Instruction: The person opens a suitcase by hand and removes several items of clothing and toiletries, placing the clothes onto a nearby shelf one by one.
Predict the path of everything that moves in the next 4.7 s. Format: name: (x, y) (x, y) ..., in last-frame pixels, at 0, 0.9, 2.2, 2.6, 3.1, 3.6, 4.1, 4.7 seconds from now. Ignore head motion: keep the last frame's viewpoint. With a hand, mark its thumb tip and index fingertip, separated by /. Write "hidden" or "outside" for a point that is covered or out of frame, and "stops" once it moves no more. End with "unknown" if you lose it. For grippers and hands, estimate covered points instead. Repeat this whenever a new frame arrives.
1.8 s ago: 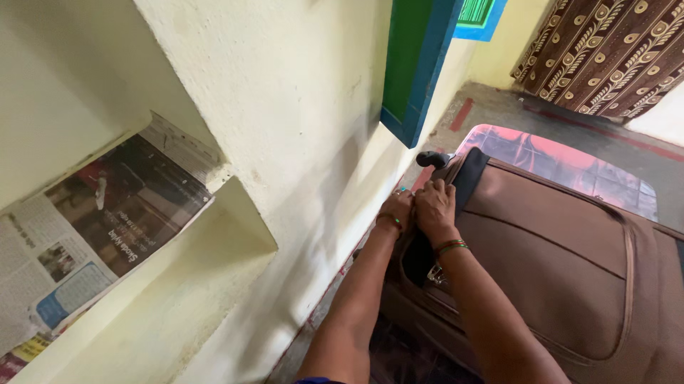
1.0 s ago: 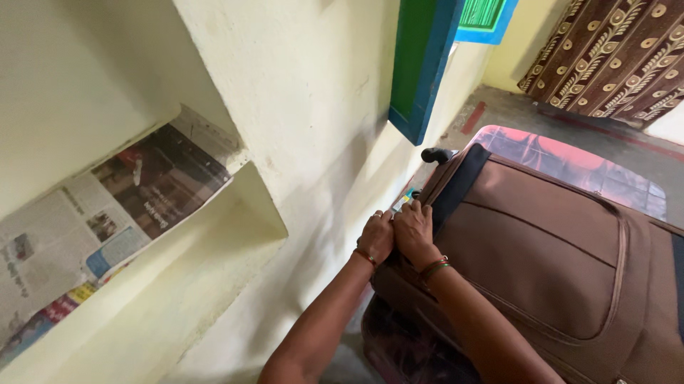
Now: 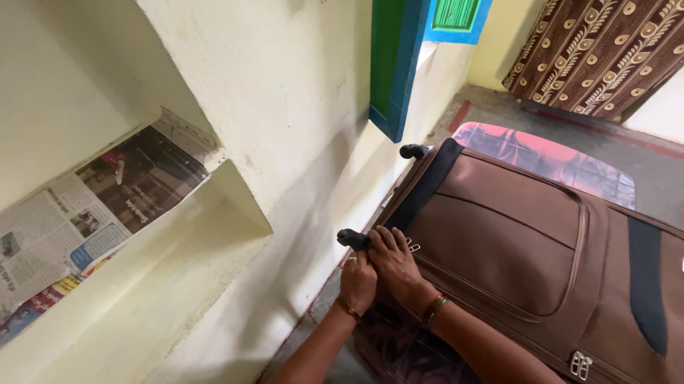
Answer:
brown wheeled suitcase: (540, 261) (543, 274) (488, 262) (486, 257) (494, 256) (511, 263) (532, 266) (618, 212)
left hand: (369, 265)/(369, 257) (446, 336)/(444, 327) outside outside outside (469, 320)/(465, 309) (435, 274)/(450, 261) (604, 46)/outside
right hand: (374, 262)/(370, 253) (451, 326)/(449, 313) outside outside outside outside outside outside

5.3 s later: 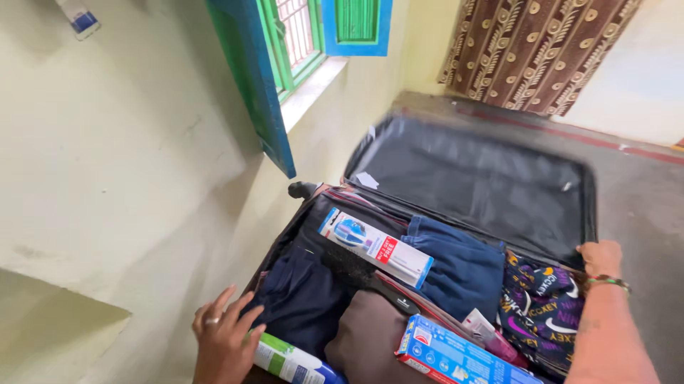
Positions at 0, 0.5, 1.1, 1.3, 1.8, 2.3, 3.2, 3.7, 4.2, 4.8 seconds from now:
brown wheeled suitcase: (438, 267) (411, 319) stops
green and white bottle with blue cap: (294, 365) (294, 365) (279, 376) (261, 359) outside outside outside stops
blue and red toothpaste box: (465, 358) (465, 358) (438, 331) (414, 343) outside outside outside stops
toothbrush pack: (376, 246) (376, 246) (376, 246) (376, 246) (376, 246) (376, 246) (356, 256) (361, 258) outside outside
left hand: (264, 328)/(261, 308) (257, 357)/(266, 326) (266, 383)/(275, 358) (261, 378)/(252, 339) outside outside outside outside outside outside
right hand: (572, 240)/(585, 248) (531, 247)/(541, 241) outside/(459, 340) outside/(428, 364) outside outside (359, 314)/(383, 256) (388, 283)/(396, 271) outside outside

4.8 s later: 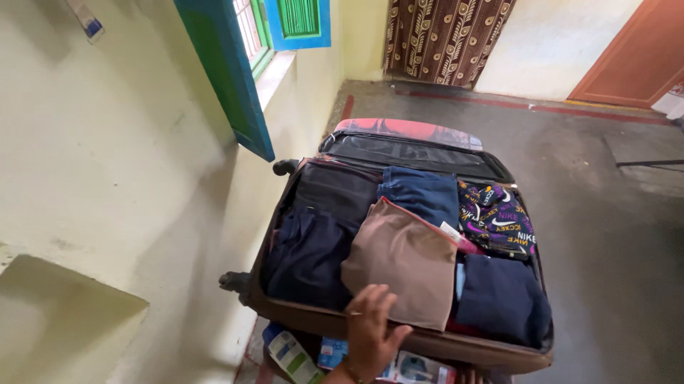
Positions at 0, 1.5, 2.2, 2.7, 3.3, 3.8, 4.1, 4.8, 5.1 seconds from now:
toothbrush pack: (422, 370) hidden hidden hidden hidden hidden (408, 366) (408, 366) hidden
folded brown garment: (403, 262) (378, 246) (303, 320) (88, 285) (69, 216) (36, 228) outside stops
left hand: (411, 328)/(392, 293) (425, 279)/(385, 241) (235, 318)/(239, 288) outside outside outside (221, 273)/(224, 274) (400, 213)/(388, 200) (400, 211)/(380, 204)
right hand: (480, 342)/(485, 331) (412, 230)/(410, 225) (301, 302)/(286, 283) outside outside (1, 254)/outside (330, 214)/(327, 203) (456, 204)/(474, 211) (442, 205)/(459, 192)

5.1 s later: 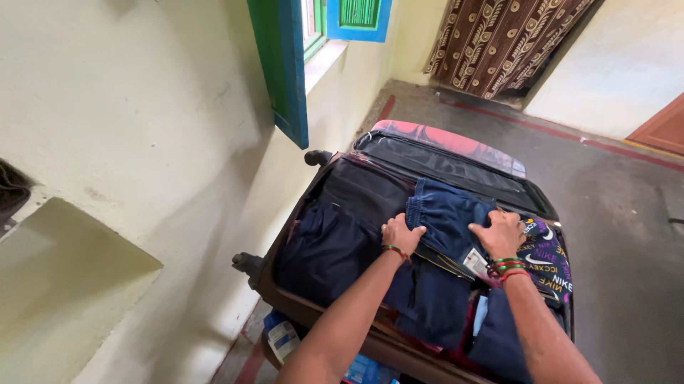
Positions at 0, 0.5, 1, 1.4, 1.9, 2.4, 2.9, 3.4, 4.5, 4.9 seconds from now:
folded denim-blue shorts: (451, 219) (454, 220) (376, 208) (66, 173) (22, 186) outside stops
folded black drawstring shorts: hidden hidden hidden hidden hidden (359, 258) (458, 225) (456, 225) (471, 209) (340, 143)
left hand: (423, 231)/(403, 220) (430, 240)/(431, 261) (334, 221)/(317, 189) outside outside (143, 229)/(124, 203) (433, 217)/(422, 217) (439, 222)/(421, 207) (443, 217)/(439, 195) (318, 142)/(306, 132)
right hand: (470, 232)/(490, 222) (476, 208)/(480, 203) (441, 186)/(422, 194) (65, 167)/(44, 125) (4, 178)/(13, 174) (162, 231)/(138, 207) (488, 210)/(498, 217) (475, 209)/(490, 208) (486, 233)/(487, 205) (389, 128)/(389, 99)

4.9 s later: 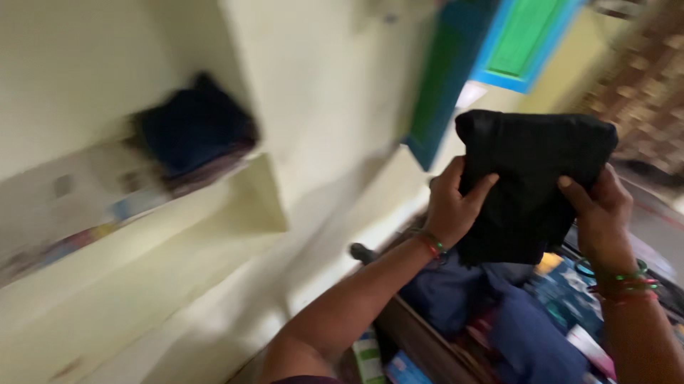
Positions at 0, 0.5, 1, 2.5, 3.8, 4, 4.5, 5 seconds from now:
folded black drawstring shorts: (529, 183) (106, 107) (168, 127) hidden (198, 167) stops
Nike-print shorts: hidden hidden hidden (651, 365) (562, 263) (475, 218) (173, 105) (176, 117)
left hand: (495, 177)/(483, 166) (137, 107)/(124, 100) (178, 131)/(114, 114) (607, 352)/(604, 330) (541, 229)/(550, 218) (436, 179)/(443, 168) (127, 80)/(124, 70) (183, 118)/(177, 109)
right hand: (557, 183)/(563, 158) (205, 86)/(209, 55) (220, 119)/(213, 112) (666, 376)/outside (605, 272)/(571, 267) (511, 214)/(504, 202) (220, 83)/(225, 56) (207, 116)/(202, 106)

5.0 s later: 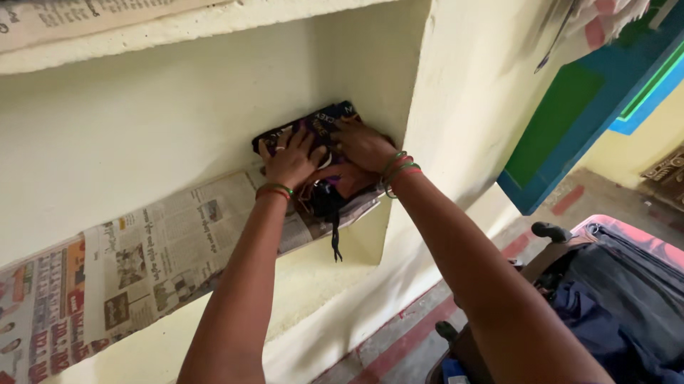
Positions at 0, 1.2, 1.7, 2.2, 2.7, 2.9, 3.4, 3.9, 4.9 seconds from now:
Nike-print shorts: (318, 153) hidden hidden hidden hidden hidden (366, 182) stops
navy shorts with neon trim: outside outside outside outside outside outside outside (344, 138) (357, 147)
left hand: (321, 152)/(311, 143) outside outside outside outside outside (627, 301)/(643, 262) (318, 178)/(279, 117) (526, 222)/(499, 173)
right hand: (341, 151)/(336, 140) outside outside outside outside outside outside (379, 120)/(392, 75) (527, 198)/(525, 187)

